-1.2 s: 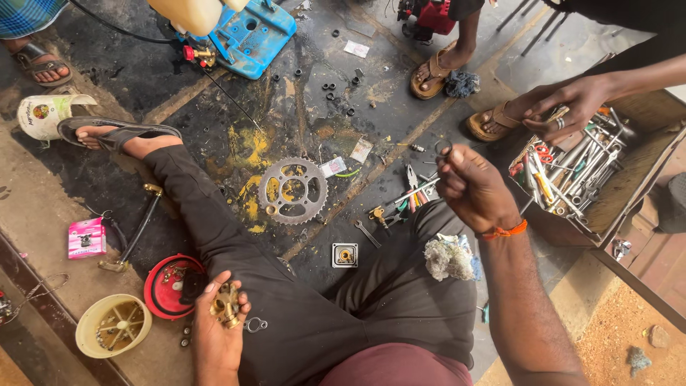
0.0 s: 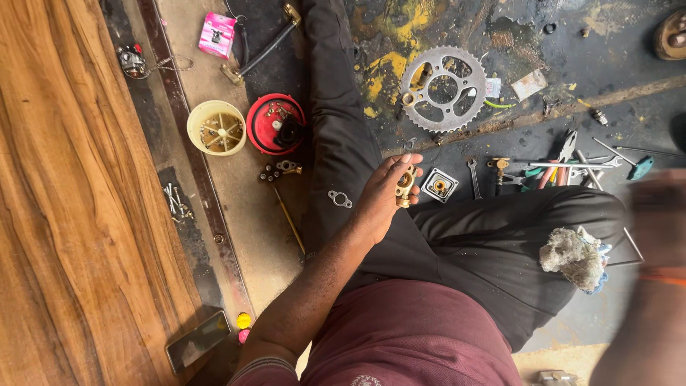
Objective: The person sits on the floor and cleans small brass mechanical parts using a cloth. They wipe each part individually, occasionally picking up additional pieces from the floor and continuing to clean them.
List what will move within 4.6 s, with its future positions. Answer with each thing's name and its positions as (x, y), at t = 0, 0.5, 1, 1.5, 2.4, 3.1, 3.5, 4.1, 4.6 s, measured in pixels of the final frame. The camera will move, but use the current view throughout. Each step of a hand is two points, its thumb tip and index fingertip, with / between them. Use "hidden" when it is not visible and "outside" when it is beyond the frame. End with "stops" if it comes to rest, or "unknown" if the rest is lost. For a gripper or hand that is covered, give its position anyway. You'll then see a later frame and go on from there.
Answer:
brass valve body: (404, 186) (409, 196) (424, 215) (436, 211) (445, 209) (443, 213) (441, 214) (431, 215) (431, 211)
left hand: (407, 158)/(421, 159) (411, 170)/(423, 171) (426, 182)/(444, 183) (436, 191)/(445, 177) (441, 200)/(451, 184) (441, 200)/(455, 194) (440, 202)/(448, 189) (429, 201)/(441, 191) (427, 204)/(439, 196)
right hand: (601, 209)/(594, 199) (467, 218)/(450, 206) (438, 205)/(440, 191) (439, 207)/(451, 195) (442, 212)/(449, 202) (441, 213)/(449, 201) (438, 216)/(445, 205) (429, 215)/(435, 203) (431, 218)/(433, 208)

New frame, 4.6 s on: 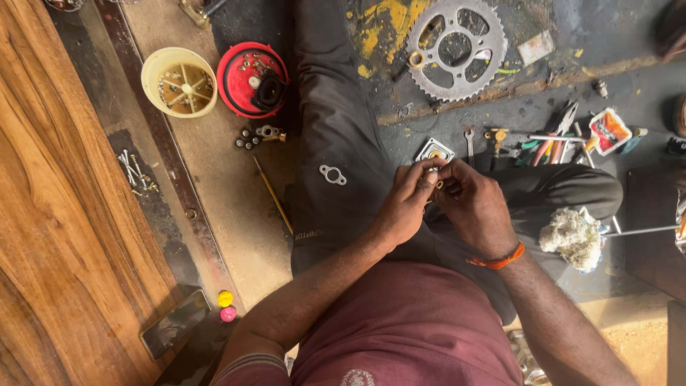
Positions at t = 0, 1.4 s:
brass valve body: (436, 183) (468, 91)
right hand: (435, 191)/(438, 180) (553, 241)/(584, 218)

